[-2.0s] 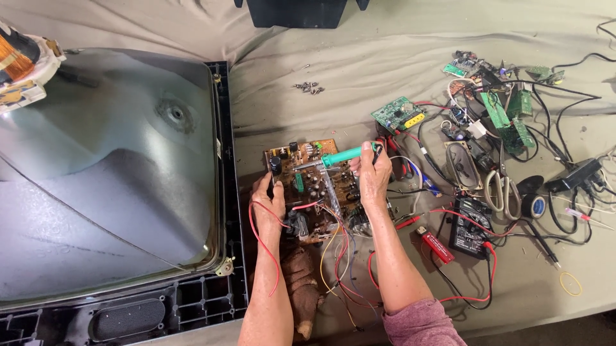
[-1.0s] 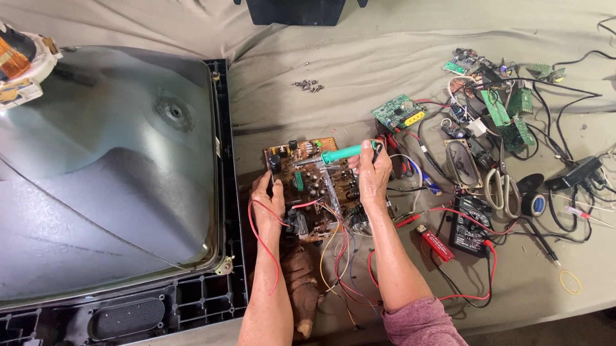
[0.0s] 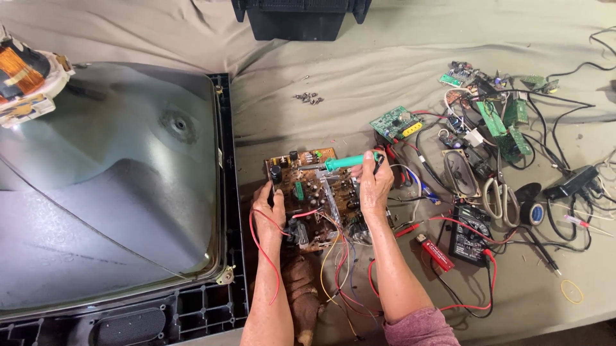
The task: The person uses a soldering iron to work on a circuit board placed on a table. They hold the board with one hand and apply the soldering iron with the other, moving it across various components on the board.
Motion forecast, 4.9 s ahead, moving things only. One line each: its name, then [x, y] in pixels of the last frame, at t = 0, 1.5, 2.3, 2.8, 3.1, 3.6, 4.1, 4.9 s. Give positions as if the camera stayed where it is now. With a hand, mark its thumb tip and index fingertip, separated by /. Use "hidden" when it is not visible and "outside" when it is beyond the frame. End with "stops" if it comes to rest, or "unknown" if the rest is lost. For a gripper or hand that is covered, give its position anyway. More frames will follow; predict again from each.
green-handled soldering iron: [342, 163] [327, 171] [320, 174] [319, 175] [321, 174] [317, 174] [318, 176] [334, 170]
right hand: [370, 155]/[362, 158] [341, 173]/[344, 169] [324, 178]/[329, 172] [322, 179]/[327, 173] [327, 177]/[332, 171] [320, 181]/[326, 173] [325, 178]/[329, 172] [350, 169]/[354, 167]

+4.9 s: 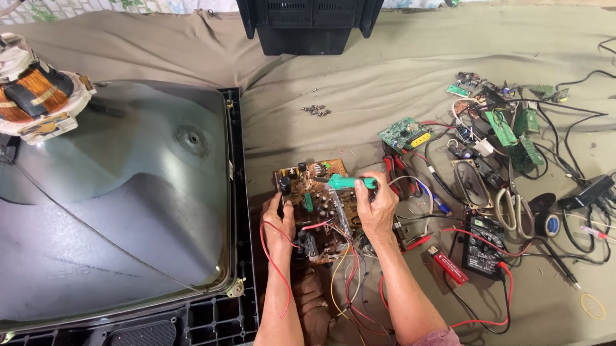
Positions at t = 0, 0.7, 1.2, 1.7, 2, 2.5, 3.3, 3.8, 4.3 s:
right hand: [359, 181]/[362, 179] [362, 179]/[363, 179] [363, 180]/[366, 178] [364, 178]/[366, 177] stops

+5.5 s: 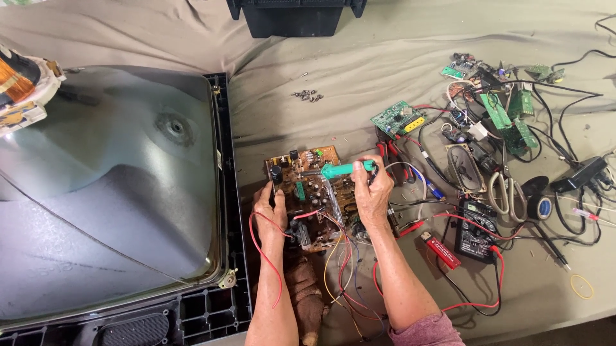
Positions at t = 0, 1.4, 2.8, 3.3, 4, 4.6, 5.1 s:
right hand: [357, 163]/[357, 163] [366, 164]/[370, 164] [363, 163]/[366, 163] [366, 162]/[366, 162] [360, 161]/[360, 160] [356, 164]/[353, 163] [371, 158]/[366, 157]

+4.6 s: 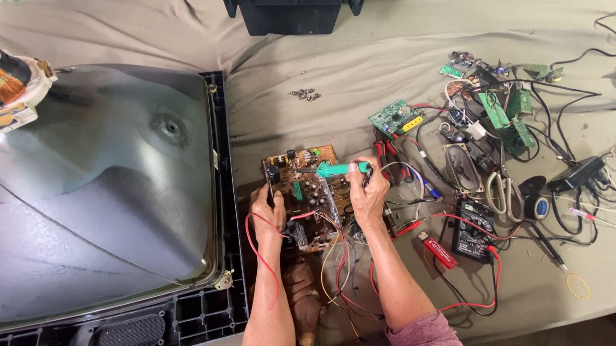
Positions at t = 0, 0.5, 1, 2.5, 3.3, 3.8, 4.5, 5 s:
green-handled soldering iron: [333, 169] [341, 166] [341, 164] [318, 172] [325, 171] stops
right hand: [354, 164]/[352, 164] [370, 158]/[365, 158] [370, 158]/[363, 158] [339, 169]/[339, 168] [343, 169]/[343, 167] stops

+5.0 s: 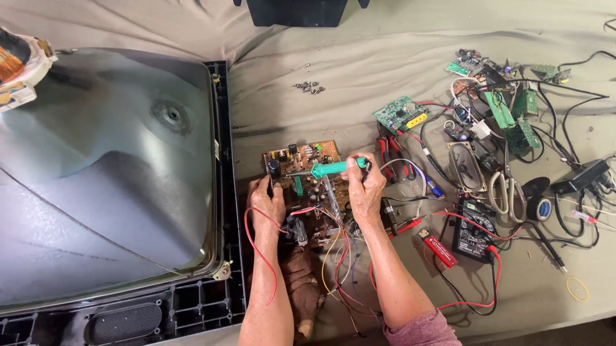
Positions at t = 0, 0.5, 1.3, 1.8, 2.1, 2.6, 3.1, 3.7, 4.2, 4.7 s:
right hand: [351, 161]/[348, 162] [353, 160]/[349, 160] [365, 157]/[357, 159] stops

